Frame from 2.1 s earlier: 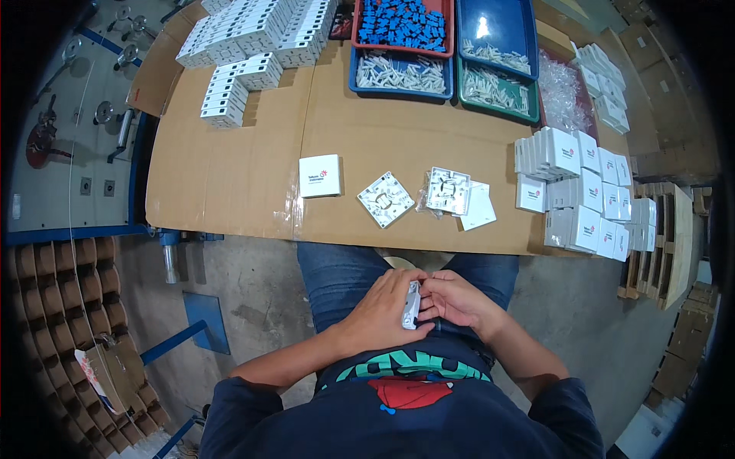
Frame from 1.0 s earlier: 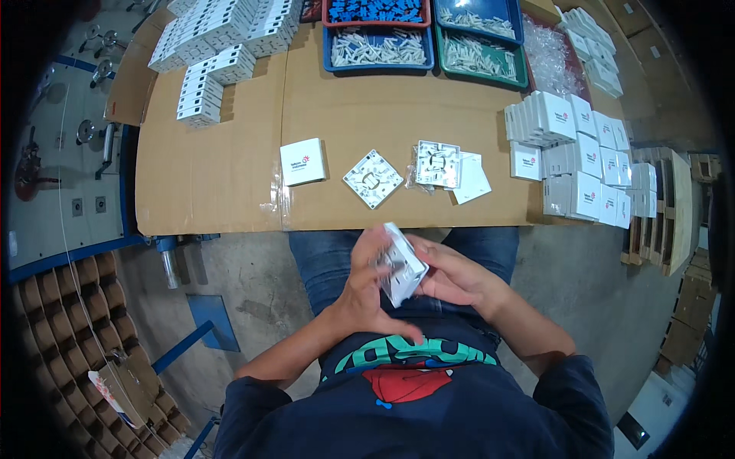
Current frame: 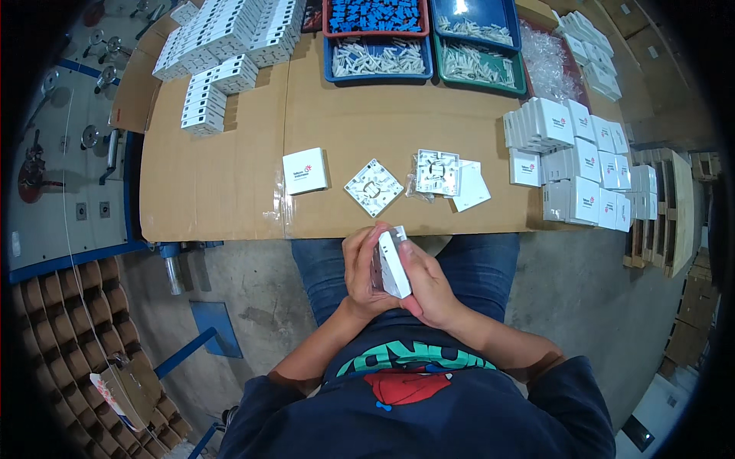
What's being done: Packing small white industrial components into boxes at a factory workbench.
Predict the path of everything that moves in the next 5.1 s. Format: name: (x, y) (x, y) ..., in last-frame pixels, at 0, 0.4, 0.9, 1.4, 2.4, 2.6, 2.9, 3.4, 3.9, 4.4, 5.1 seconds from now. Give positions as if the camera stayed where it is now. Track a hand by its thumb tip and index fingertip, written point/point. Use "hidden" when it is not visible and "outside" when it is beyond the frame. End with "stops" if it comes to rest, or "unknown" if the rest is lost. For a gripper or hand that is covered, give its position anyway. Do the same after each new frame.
white plastic box base: (393, 263) (374, 245) (379, 219) (369, 212) (343, 217) (356, 214) (361, 210) (384, 216) (378, 219) (384, 219) (380, 210)
white lid with logo: (403, 243) (422, 238) (414, 221) (410, 227) (425, 168) (449, 90) (416, 185) (393, 220) (403, 215) (394, 224) (393, 203)
small blue connector: hidden hidden (386, 249) (384, 228) (409, 163) hidden hidden hidden hidden hidden hidden
left hand: (422, 299)/(376, 230) (398, 283)/(348, 210) (345, 205)/(376, 180) (351, 191)/(357, 175) (327, 204)/(331, 185) (318, 203)/(350, 182) (330, 199)/(349, 169) (386, 231)/(374, 176) (383, 237)/(371, 183) (391, 242)/(376, 185) (381, 206)/(387, 179)
right hand: (401, 244)/(374, 241) (440, 217)/(421, 200) (395, 230)/(403, 220) (390, 238)/(398, 207) (410, 173)/(422, 156) (426, 61)/(423, 66) (413, 151)/(396, 158) (387, 201)/(384, 190) (397, 197)/(396, 178) (384, 208)/(384, 187) (401, 210)/(408, 166)

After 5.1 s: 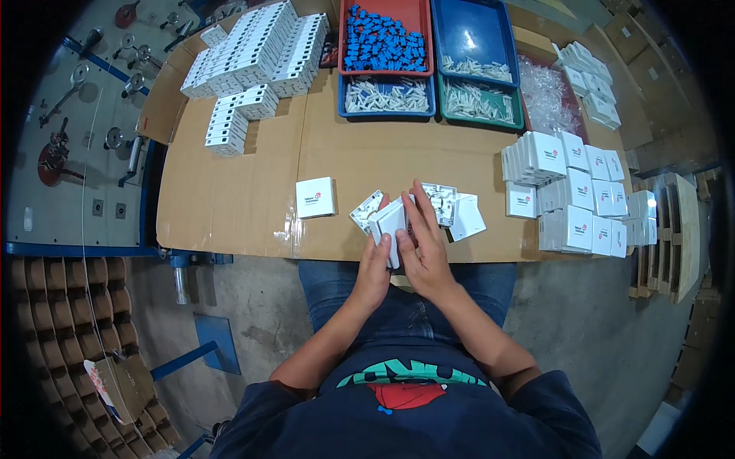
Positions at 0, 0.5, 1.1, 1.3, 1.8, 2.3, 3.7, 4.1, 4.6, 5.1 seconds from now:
white plastic box base: (380, 234) (387, 236) (400, 240) (400, 240) (406, 236) (411, 235) (421, 232) (394, 221) (394, 249) (384, 229)
white lid with logo: (392, 228) (412, 233) (403, 239) (402, 239) (406, 247) (411, 245) (421, 231) (395, 223) (401, 253) (385, 232)
left hand: (381, 231)/(389, 207) (367, 222)/(401, 217) (371, 222)/(404, 219) (368, 226)/(400, 221) (396, 250)/(395, 226) (403, 252)/(399, 227) (416, 246)/(413, 232) (388, 233)/(378, 215) (396, 256)/(395, 240) (373, 235)/(372, 222)
right hand: (398, 235)/(406, 195) (404, 273)/(411, 206) (399, 277)/(402, 211) (400, 277)/(401, 212) (419, 238)/(418, 219) (428, 235)/(428, 217) (432, 197)/(428, 208) (404, 226)/(412, 209) (406, 250)/(403, 234) (408, 243)/(407, 224)

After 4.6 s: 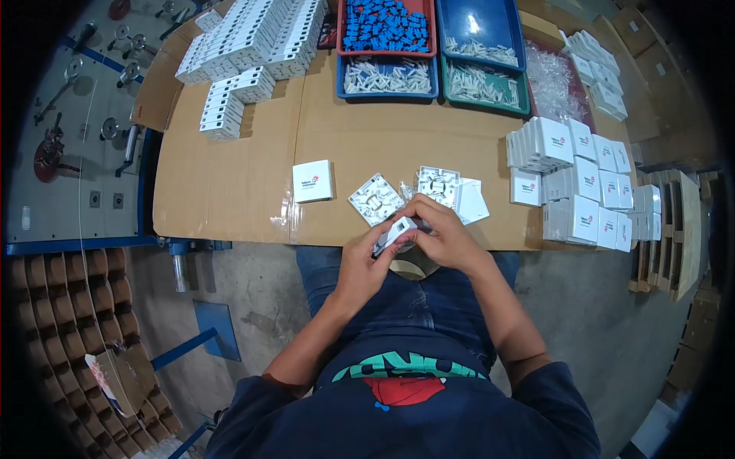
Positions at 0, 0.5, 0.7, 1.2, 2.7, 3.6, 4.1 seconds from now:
white plastic box base: (394, 235) (383, 215) (384, 211) (374, 189) (380, 186) stops
white lid with logo: (401, 240) (384, 218) (384, 210) (374, 187) (380, 184) stops
white plastic box base: (312, 182) (312, 182) (312, 182) (312, 182) (381, 241) (404, 293) (405, 304)
white lid with logo: (311, 181) (311, 181) (311, 181) (311, 181) (385, 239) (409, 293) (412, 302)
left hand: (395, 243)/(395, 225) (371, 220)/(371, 207) (366, 222)/(362, 213) (300, 224)/(291, 215) (387, 250)/(389, 227) (427, 320)/(417, 255) (425, 320)/(411, 266)
right hand: (406, 236)/(403, 219) (408, 229)/(407, 209) (404, 203)/(401, 194) (371, 177)/(366, 158) (392, 272)/(388, 233) (414, 273)/(403, 271) (409, 281)/(402, 287)

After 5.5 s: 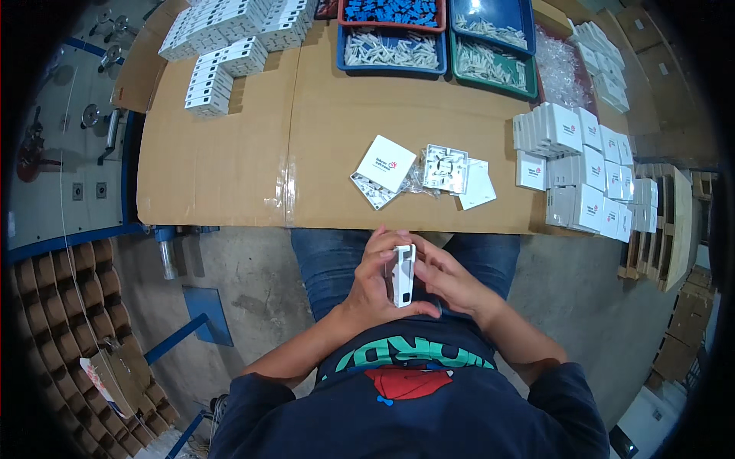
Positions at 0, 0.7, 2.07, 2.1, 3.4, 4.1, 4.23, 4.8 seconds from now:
white plastic box base: (403, 275) (405, 253) (403, 301) (403, 302) (399, 252) (399, 254) (399, 238) (399, 229)
white lid with logo: (412, 274) (414, 253) (414, 301) (413, 303) (407, 247) (413, 230) (411, 223) (417, 228)
left hand: (434, 311)/(393, 247) (412, 260)/(407, 222) (419, 318)/(422, 268) (419, 318)/(421, 269) (432, 298)/(390, 210) (420, 304)/(386, 217) (405, 284)/(373, 194) (385, 216)/(418, 209)
right hand: (412, 262)/(395, 236) (405, 297)/(411, 219) (414, 278)/(392, 272) (415, 280)/(391, 272) (398, 241)/(387, 217) (414, 235)/(393, 209) (402, 242)/(401, 199) (399, 259)/(406, 216)

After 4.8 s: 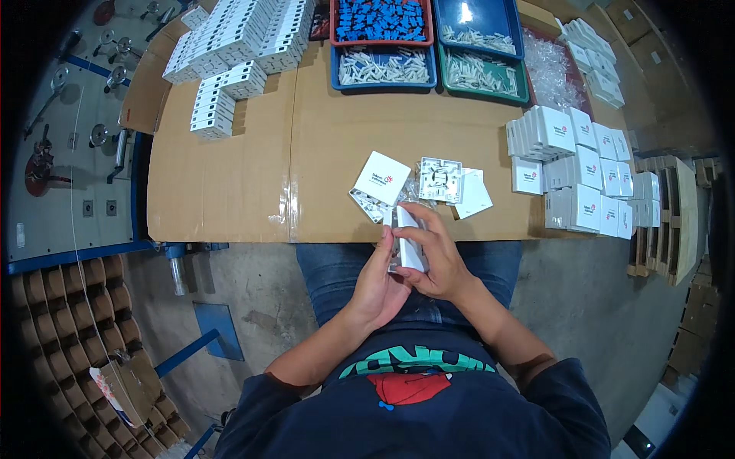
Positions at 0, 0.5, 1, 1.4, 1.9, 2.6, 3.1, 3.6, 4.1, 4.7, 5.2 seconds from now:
white plastic box base: (394, 241) (390, 233) (372, 221) (380, 230) (383, 236) (394, 267) (391, 271) (389, 272) (393, 272) stops
white lid with logo: (410, 239) (419, 233) (440, 202) (417, 214) (409, 227) (407, 253) (403, 249) (400, 248) (405, 249) (413, 252) (413, 249)
small blue connector: hidden hidden (382, 203) (394, 206) (396, 221) (392, 238) (389, 251) (384, 252) (388, 250) (396, 256) (393, 255)
small clear plastic bag: hidden (392, 230) (414, 195) stops
left hand: (380, 229)/(413, 221) (375, 221)/(396, 200) (350, 211)/(372, 191) (359, 222)/(381, 198) (391, 244)/(388, 222) (381, 233)/(405, 231) (375, 235)/(401, 231) (371, 238)/(397, 234) (372, 237)/(397, 233) (382, 240)/(406, 241) (388, 242)/(410, 243)
right hand: (394, 269)/(398, 228) (402, 239)/(411, 231) (425, 207)/(428, 200) (396, 214)/(405, 204) (391, 231)/(391, 223) (395, 262)/(386, 235) (392, 265)/(386, 236) (393, 262)/(384, 238) (394, 262)/(388, 238) (400, 267)/(396, 241) (402, 268)/(401, 243)

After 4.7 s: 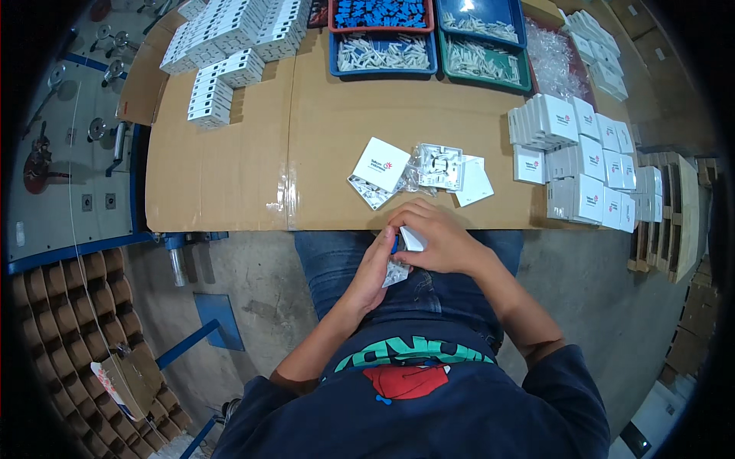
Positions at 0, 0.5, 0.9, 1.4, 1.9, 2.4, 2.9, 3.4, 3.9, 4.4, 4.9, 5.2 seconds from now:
white plastic box base: (394, 264) (396, 265) (396, 261) (390, 242) (398, 246) (404, 262) (405, 262) (397, 246) (404, 257) (402, 264) (395, 253) (389, 243)
white lid with logo: (412, 239) (412, 236) (416, 234) (481, 176) (492, 179) stops
small blue connector: (395, 243) (393, 242) (391, 242) (373, 221) (389, 225) (397, 232) (406, 240) hidden hidden hidden hidden hidden
left hand: (381, 226)/(406, 228) (387, 229)/(409, 230) (382, 226)/(407, 228) (363, 211)/(400, 210) (374, 213)/(409, 215) (386, 225)/(418, 233) (390, 229)/(418, 233) (415, 275)/(403, 207) (419, 284)/(418, 221) (411, 286)/(417, 231) (424, 281)/(404, 216) (385, 243)/(393, 204)
right hand: (399, 255)/(396, 227) (401, 256)/(400, 230) (403, 251)/(401, 223) (472, 180)/(484, 155) (397, 239)/(393, 211) (402, 252)/(397, 227) (415, 250)/(412, 228) (411, 257)/(406, 257) (411, 276)/(403, 275) (408, 287)/(388, 277) (418, 271)/(400, 267) (419, 258)/(414, 247)

